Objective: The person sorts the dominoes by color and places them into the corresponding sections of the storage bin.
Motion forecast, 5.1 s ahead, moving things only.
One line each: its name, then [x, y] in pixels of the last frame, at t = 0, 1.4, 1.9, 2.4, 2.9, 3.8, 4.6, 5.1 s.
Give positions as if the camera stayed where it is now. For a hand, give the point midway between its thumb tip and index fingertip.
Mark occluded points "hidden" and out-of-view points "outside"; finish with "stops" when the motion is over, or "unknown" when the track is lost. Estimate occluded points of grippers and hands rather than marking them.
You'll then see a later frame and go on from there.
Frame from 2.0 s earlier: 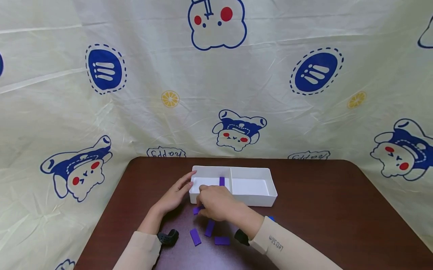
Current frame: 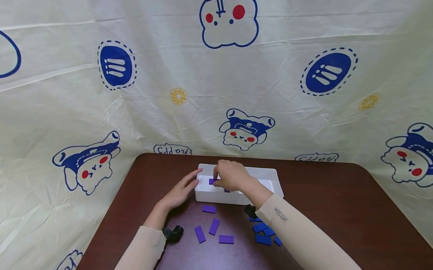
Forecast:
right hand: [222, 183] [227, 179] [224, 180] [225, 181] [224, 179] [224, 178] [222, 192] [220, 208]

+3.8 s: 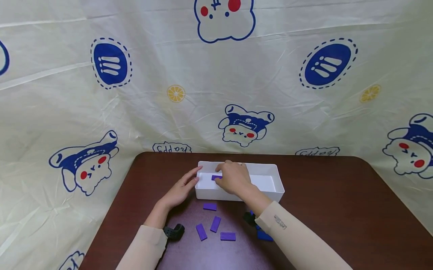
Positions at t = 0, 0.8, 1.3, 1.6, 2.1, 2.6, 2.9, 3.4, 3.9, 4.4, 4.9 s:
purple domino: [210, 207] [210, 207] [210, 207] [207, 206] [205, 207] [205, 209] [203, 208] [203, 201] [208, 189] [214, 178] [214, 179]
right hand: [224, 175] [222, 190] [220, 205] [220, 207] [219, 205] [218, 208] [215, 208] [215, 201] [218, 189] [223, 179] [223, 181]

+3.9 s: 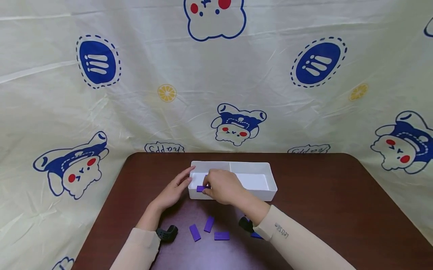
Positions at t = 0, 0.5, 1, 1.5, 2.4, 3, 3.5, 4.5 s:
purple domino: [201, 189] [207, 178] [207, 178] [208, 181] stops
right hand: [211, 189] [216, 178] [216, 180] stops

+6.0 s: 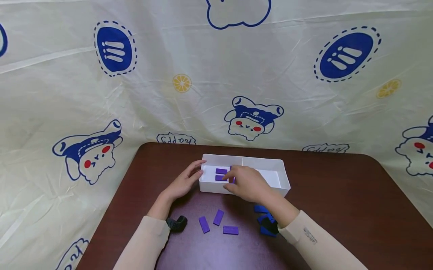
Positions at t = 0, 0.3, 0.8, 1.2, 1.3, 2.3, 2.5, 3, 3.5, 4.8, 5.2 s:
purple domino: [219, 218] [219, 218] [219, 218] [219, 218] [219, 218] [219, 217] [218, 216] [219, 217] [219, 217] [218, 212] [218, 206]
right hand: [230, 183] [230, 190] [228, 201] [225, 212] [225, 212] [223, 216] [224, 216] [225, 216] [225, 218] [226, 211] [225, 206]

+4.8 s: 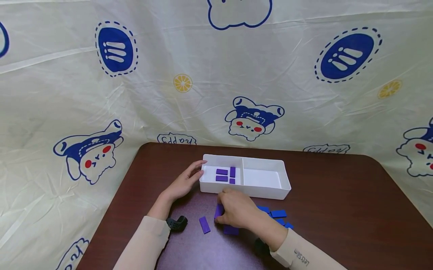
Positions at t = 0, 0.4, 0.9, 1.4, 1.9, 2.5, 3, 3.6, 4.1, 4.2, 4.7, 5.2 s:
purple domino: [219, 212] [218, 206] [217, 195] [218, 184] [216, 176] [216, 171] [213, 170] stops
right hand: [226, 211] [225, 206] [224, 194] [224, 183] [222, 177] [222, 171] stops

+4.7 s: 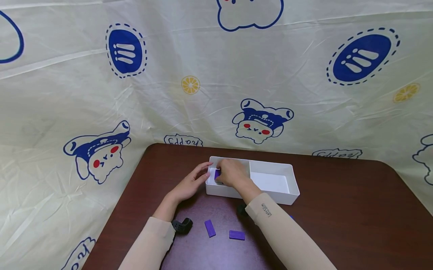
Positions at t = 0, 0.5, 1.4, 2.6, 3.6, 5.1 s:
right hand: [224, 173] [225, 174] [226, 167] [233, 179] [238, 200] [239, 233]

